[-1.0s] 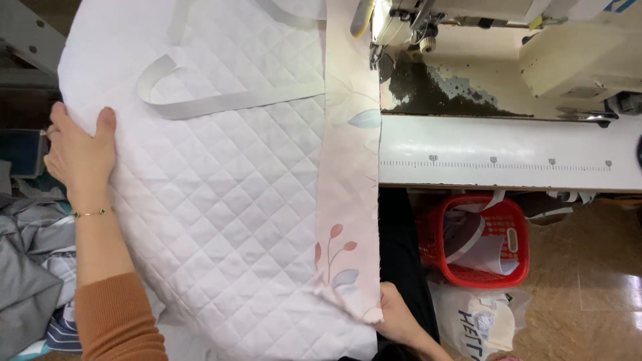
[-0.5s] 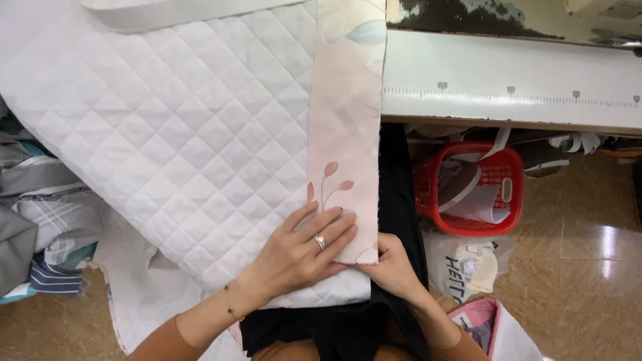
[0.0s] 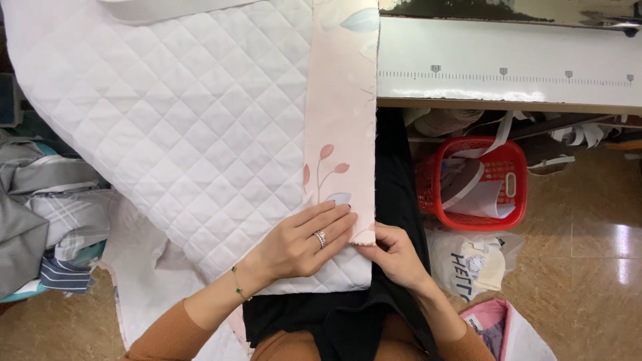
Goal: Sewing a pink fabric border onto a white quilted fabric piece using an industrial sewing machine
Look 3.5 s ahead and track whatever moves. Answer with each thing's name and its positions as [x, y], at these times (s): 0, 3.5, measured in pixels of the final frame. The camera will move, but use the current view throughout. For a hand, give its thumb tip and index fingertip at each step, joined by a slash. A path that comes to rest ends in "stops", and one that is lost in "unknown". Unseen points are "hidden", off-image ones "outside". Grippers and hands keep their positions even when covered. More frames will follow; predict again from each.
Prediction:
white quilted fabric: [206, 115] outside
pink floral fabric strip: [341, 100] outside
right hand: [352, 245]/[350, 247] [366, 27]/[358, 13]

